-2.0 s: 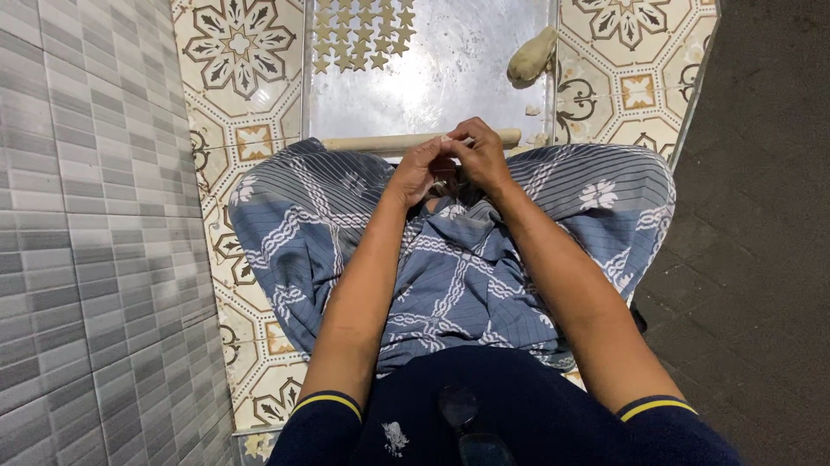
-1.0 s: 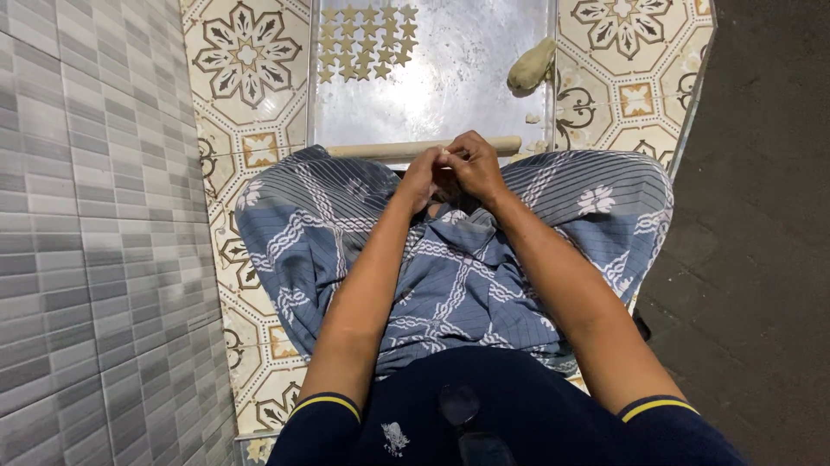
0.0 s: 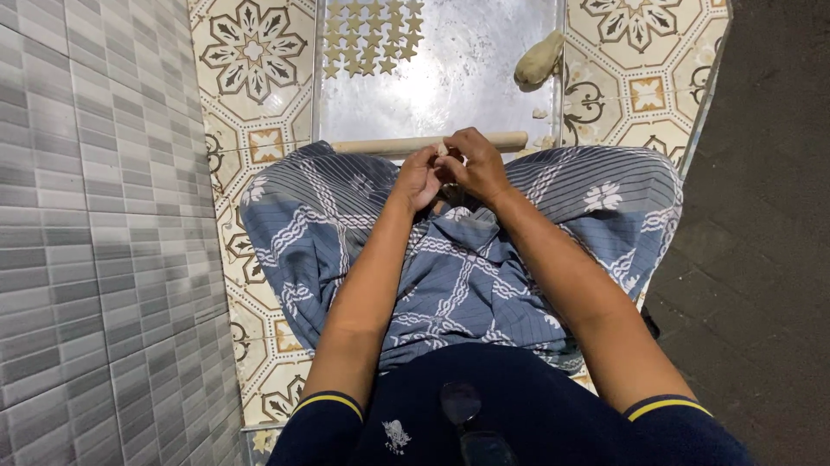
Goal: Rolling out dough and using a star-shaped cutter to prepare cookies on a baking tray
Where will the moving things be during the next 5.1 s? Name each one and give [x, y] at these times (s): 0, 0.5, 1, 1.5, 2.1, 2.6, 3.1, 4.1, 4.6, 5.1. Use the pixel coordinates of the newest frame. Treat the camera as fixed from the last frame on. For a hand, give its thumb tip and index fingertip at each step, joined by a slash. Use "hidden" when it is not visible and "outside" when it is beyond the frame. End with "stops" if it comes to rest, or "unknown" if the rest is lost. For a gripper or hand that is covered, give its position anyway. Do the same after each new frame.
left hand: [437, 146]/[441, 147] [445, 152]/[447, 152] [440, 136]/[451, 153] [448, 139]/[458, 148] [449, 149]/[452, 152] [445, 140]/[448, 141] [456, 147]/[454, 142] [442, 141]/[445, 141] [452, 146]/[444, 136] [440, 147]/[436, 147]
right hand: [439, 157]/[445, 144] [436, 160]/[441, 147] [440, 152]/[443, 138] [445, 147]/[450, 139] [441, 157]/[445, 143] [454, 139]/[453, 138] [451, 142]/[453, 141] [439, 155]/[445, 133] [454, 137]/[455, 138] [445, 147]/[449, 149]

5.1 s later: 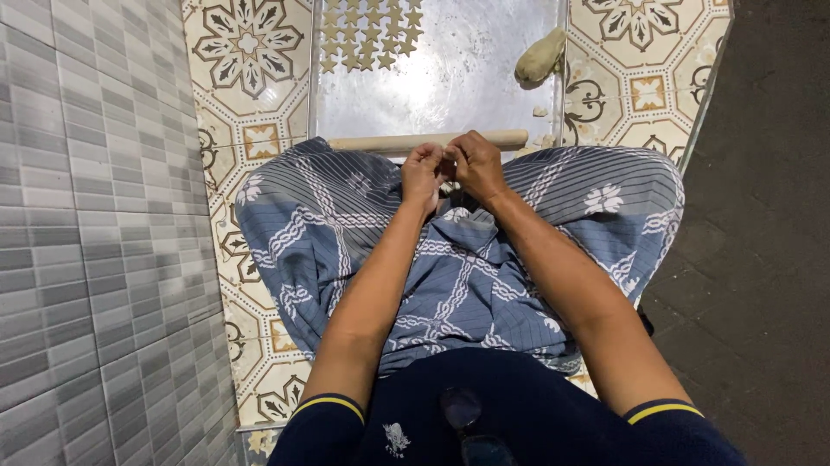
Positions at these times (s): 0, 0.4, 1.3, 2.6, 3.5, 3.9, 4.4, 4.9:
left hand: [439, 146]/[435, 146] [440, 145]/[444, 139] [444, 144]/[449, 144] [443, 143]/[455, 141] [443, 147]/[449, 143] [435, 136]/[442, 151] [447, 145]/[451, 149] [437, 135]/[443, 140]
right hand: [444, 147]/[448, 149] [445, 148]/[458, 127] [442, 150]/[448, 144] [443, 143]/[448, 140] [438, 148]/[443, 142] [439, 149]/[438, 136] [431, 156]/[437, 142] [437, 151]/[435, 143]

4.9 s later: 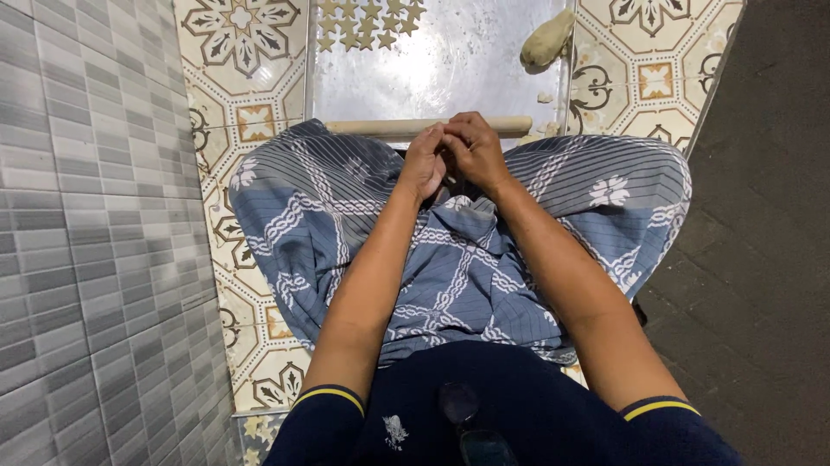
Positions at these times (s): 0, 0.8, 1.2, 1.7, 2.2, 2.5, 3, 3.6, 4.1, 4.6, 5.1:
small piece of dough: [444, 133] hidden hidden [441, 125] [427, 136] [435, 123] [442, 141] [453, 183] [442, 150] stops
left hand: [441, 120]/[447, 125] [458, 129]/[452, 120] [436, 124]/[431, 100] [438, 132]/[419, 90] [426, 122]/[422, 75] [422, 100]/[435, 86] [433, 136]/[437, 138] [446, 174]/[449, 178] [444, 153]/[450, 144] [444, 149]/[453, 143] [432, 141]/[452, 145]
right hand: [441, 137]/[439, 128] [467, 123]/[465, 113] [448, 140]/[443, 104] [466, 101]/[454, 75] [431, 121]/[435, 90] [425, 129]/[434, 106] [440, 148]/[443, 139] [456, 184]/[458, 174] [446, 154]/[447, 142] [439, 154]/[439, 137] [443, 153]/[446, 137]

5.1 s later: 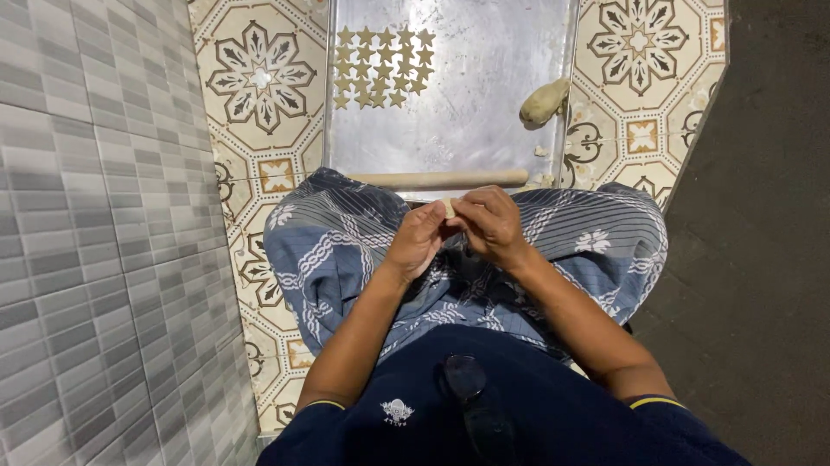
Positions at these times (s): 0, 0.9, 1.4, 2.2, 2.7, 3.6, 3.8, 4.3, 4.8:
small piece of dough: [449, 208] [440, 214] [436, 217] [469, 216] [455, 238] [465, 219] [466, 218] [468, 217] [457, 214]
left hand: [440, 203]/[458, 205] [444, 206]/[446, 161] [440, 186]/[422, 135] [465, 238]/[450, 148] [461, 220]/[432, 127] [440, 224]/[441, 142] [427, 197]/[420, 124] [444, 199]/[432, 134] [445, 183]/[426, 138]
right hand: [450, 217]/[453, 203] [461, 188]/[445, 142] [456, 212]/[435, 146] [510, 166]/[488, 105] [494, 228]/[466, 180] [502, 169]/[475, 110] [459, 191]/[454, 147] [487, 169]/[469, 123] [465, 178]/[459, 135]

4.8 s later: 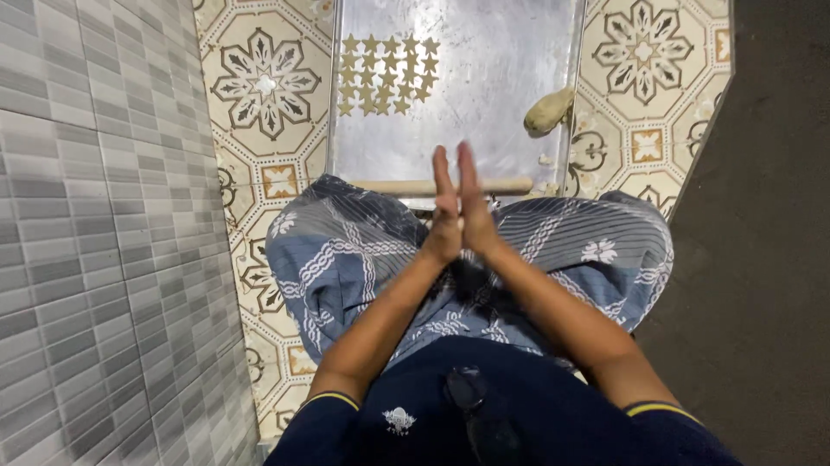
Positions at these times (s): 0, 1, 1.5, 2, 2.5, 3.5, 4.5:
small piece of dough: [460, 223] [451, 163] [454, 167] [453, 163] [453, 163] [462, 164] [455, 173]
wooden rolling pin: [441, 186] [441, 186] [436, 174] [439, 167] [445, 161] [459, 175] [456, 170]
left hand: [449, 192]/[430, 144] [451, 170]/[461, 144] [447, 169]/[455, 159] [436, 161]/[437, 157] [435, 179]/[430, 163] [455, 168]/[458, 158] [424, 153]/[407, 143]
right hand: [469, 187]/[464, 142] [492, 150]/[493, 144] [463, 194]/[464, 178] [467, 191]/[467, 175] [473, 175]/[472, 163] [477, 194]/[473, 173] [467, 190]/[467, 170]

